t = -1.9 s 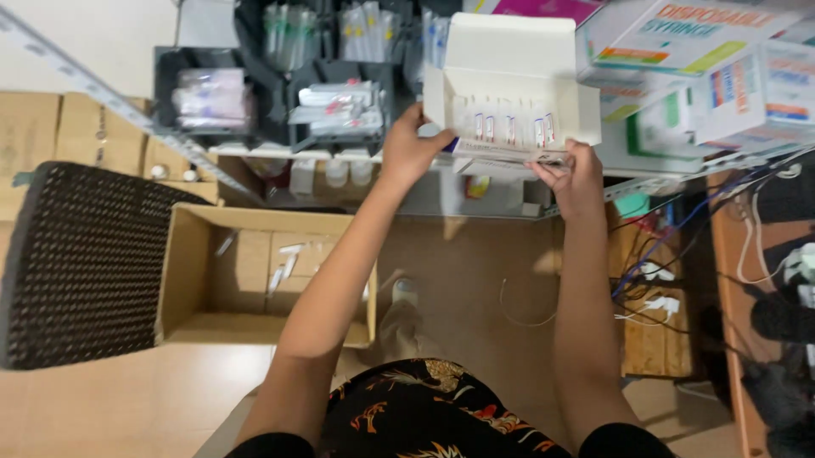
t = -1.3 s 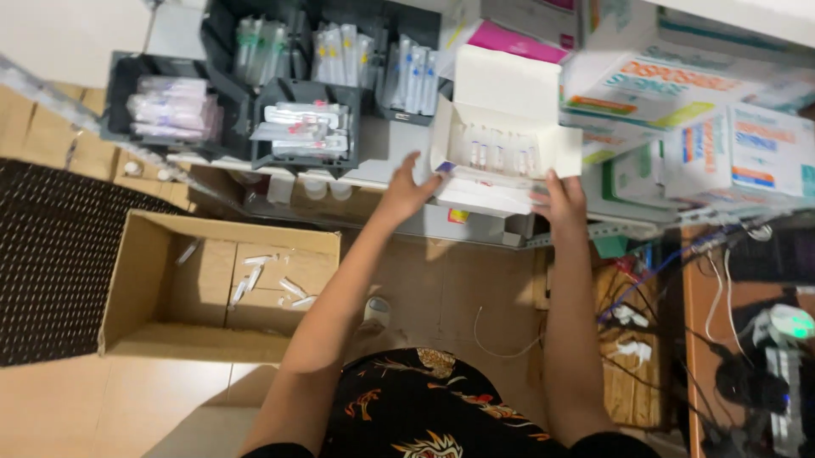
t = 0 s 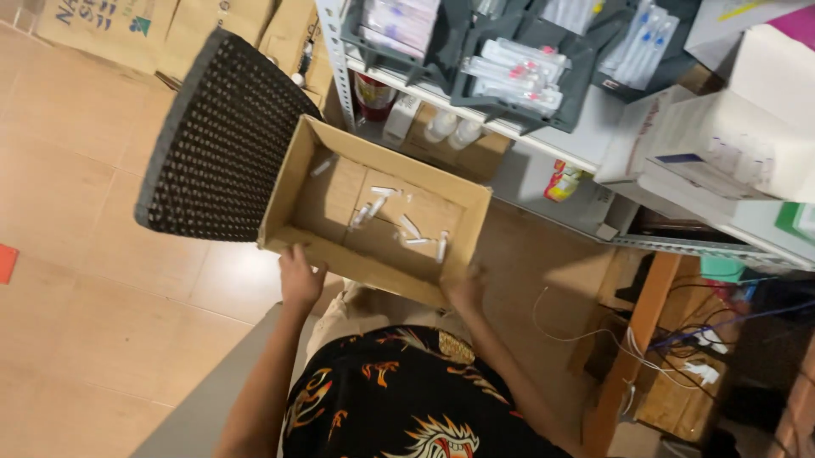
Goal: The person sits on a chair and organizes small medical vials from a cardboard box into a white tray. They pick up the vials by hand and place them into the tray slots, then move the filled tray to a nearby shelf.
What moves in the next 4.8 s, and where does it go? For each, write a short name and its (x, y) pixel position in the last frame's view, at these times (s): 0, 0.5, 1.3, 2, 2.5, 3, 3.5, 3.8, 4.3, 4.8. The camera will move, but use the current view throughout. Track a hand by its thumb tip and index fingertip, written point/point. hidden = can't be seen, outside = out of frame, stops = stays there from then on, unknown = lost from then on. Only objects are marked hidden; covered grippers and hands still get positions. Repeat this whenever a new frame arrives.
bunch of clear plastic ampoules: (386, 216) (386, 216) (378, 199) (384, 213) (375, 200) (375, 191) (320, 153) (326, 159) (338, 168) (372, 192)
left hand: (321, 260)/(302, 240) (348, 243)/(329, 225) (358, 213)/(352, 203) (391, 255)/(387, 258) (371, 218)/(369, 205) (364, 196)/(372, 189) (314, 160)/(301, 151) (320, 159)/(303, 154) (344, 178)/(345, 173) (382, 205)/(386, 189)
right hand: (438, 270)/(458, 250) (416, 255)/(438, 230) (413, 222)/(432, 226) (422, 213)/(424, 200) (400, 223)/(410, 207) (393, 236)/(397, 226) (391, 238)/(398, 229) (394, 242)/(400, 242) (402, 217)/(400, 223) (382, 212)/(388, 201)

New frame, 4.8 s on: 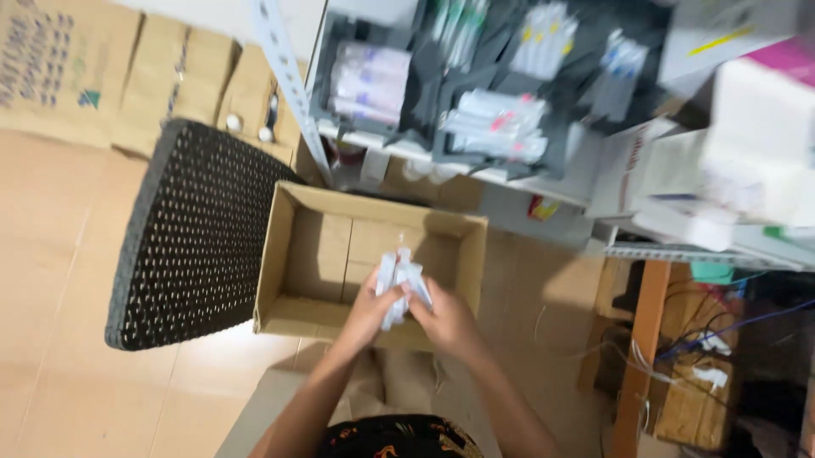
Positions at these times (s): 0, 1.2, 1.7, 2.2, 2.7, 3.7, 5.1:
bunch of clear plastic ampoules: (399, 282) (430, 282) (427, 315) (449, 347) (451, 358) (446, 352) (378, 365)
clear plastic ampoule: hidden hidden (575, 249) outside hidden hidden hidden
left hand: (405, 285)/(405, 264) (439, 288)/(434, 248) (461, 327)/(444, 261) (485, 359)/(463, 289) (490, 370)/(467, 299) (482, 366)/(457, 294) (396, 368)/(402, 316)
right hand: (408, 298)/(410, 281) (463, 313)/(477, 262) (584, 282)/(591, 225) outside unknown

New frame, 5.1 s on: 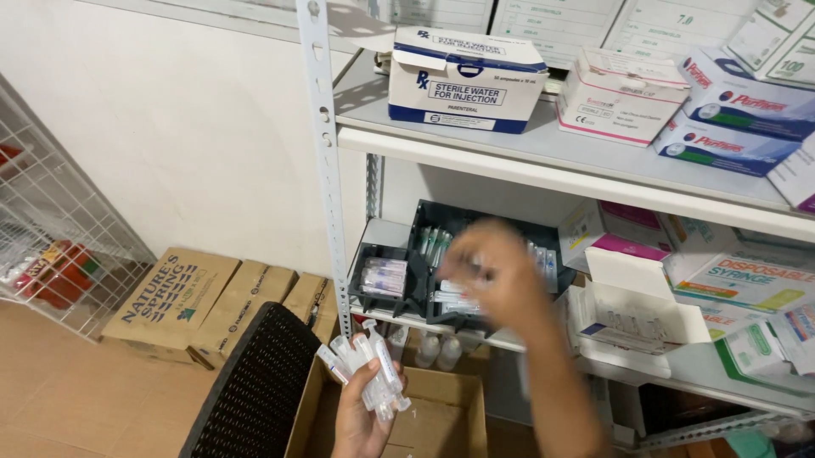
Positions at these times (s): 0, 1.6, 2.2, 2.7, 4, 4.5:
white and blue sterile water box: (465, 83) outside outside (416, 455) outside (420, 448)
bunch of clear plastic ampoules: (367, 369) outside outside outside outside outside
left hand: (374, 363)/(380, 349) outside outside outside outside outside
right hand: (440, 271)/(448, 264) outside outside outside/(446, 454) (450, 451)/(452, 435) outside

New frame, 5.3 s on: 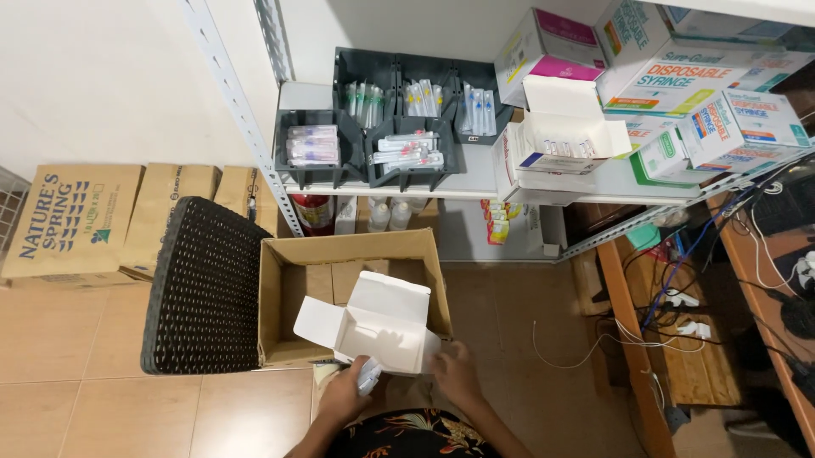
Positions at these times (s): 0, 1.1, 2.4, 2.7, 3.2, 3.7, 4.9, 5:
bunch of clear plastic ampoules: (368, 375) (390, 337) (389, 342) (373, 350) (367, 345) (367, 350) (375, 344) (375, 344)
left hand: (367, 401)/(367, 360) (404, 346)/(388, 326) (343, 350)/(340, 340) (345, 361)/(346, 348) (353, 360)/(346, 344) (355, 362)/(349, 344) (353, 354)/(349, 346) (353, 354)/(350, 348)
right hand: (430, 359)/(440, 355) (421, 366)/(432, 346) (423, 358)/(431, 334) (382, 348)/(377, 341) (359, 363)/(354, 363) (377, 360)/(365, 364) (386, 342)/(389, 328) (388, 344)/(391, 324)

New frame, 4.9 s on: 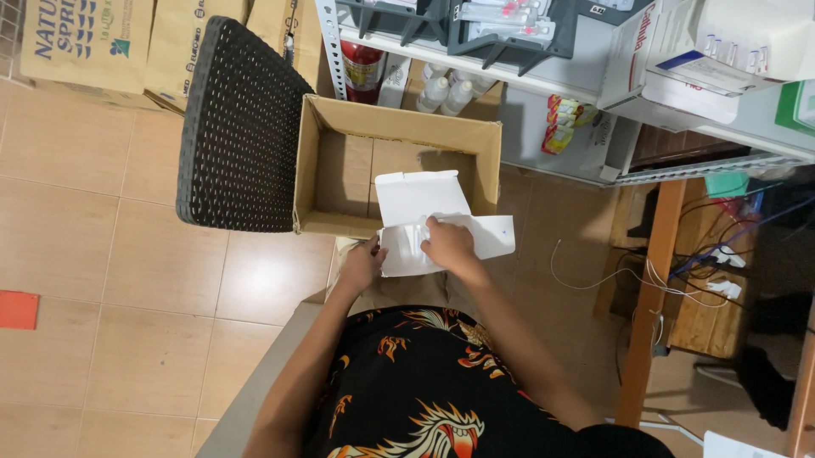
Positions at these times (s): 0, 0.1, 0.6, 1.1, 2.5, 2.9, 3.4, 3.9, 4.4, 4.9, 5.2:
white and blue sterile water box: (424, 242) (424, 243) (427, 246) (426, 238) (414, 255) (417, 252) (418, 251) (417, 250) (428, 247) stops
bunch of clear plastic ampoules: (410, 244) (409, 244) (414, 239) (419, 234) (430, 252) (432, 249) (434, 249) (432, 248) (434, 245) (421, 244) (418, 243)
clear plastic ampoule: hidden hidden hidden hidden (760, 61) (760, 61) (752, 46) (743, 29) (468, 242) hidden hidden
right hand: (423, 245)/(428, 230) (424, 247)/(430, 226) (398, 256)/(402, 254) (418, 244)/(428, 245) (753, 60)/(765, 54) (748, 66)/(774, 58) (699, 33)/(705, 43) (723, 31)/(712, 35) (457, 247)/(456, 247) (427, 248)/(433, 235) (422, 255)/(431, 255)

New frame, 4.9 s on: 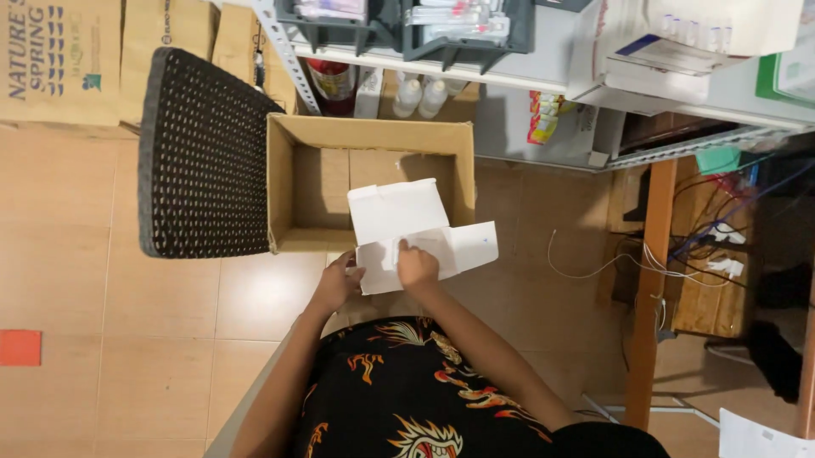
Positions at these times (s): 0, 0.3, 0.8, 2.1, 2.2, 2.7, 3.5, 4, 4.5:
bunch of clear plastic ampoules: (392, 256) (389, 256) hidden (374, 261) (383, 258) (379, 260) (382, 258) (394, 255) (389, 256)
right hand: (402, 259)/(407, 244) (397, 266)/(407, 265) (393, 266)/(382, 251) (385, 267)/(389, 259) (401, 255)/(404, 252) (407, 258)/(407, 262) (397, 263)/(397, 268) (402, 270)/(416, 254) (394, 270)/(406, 261)

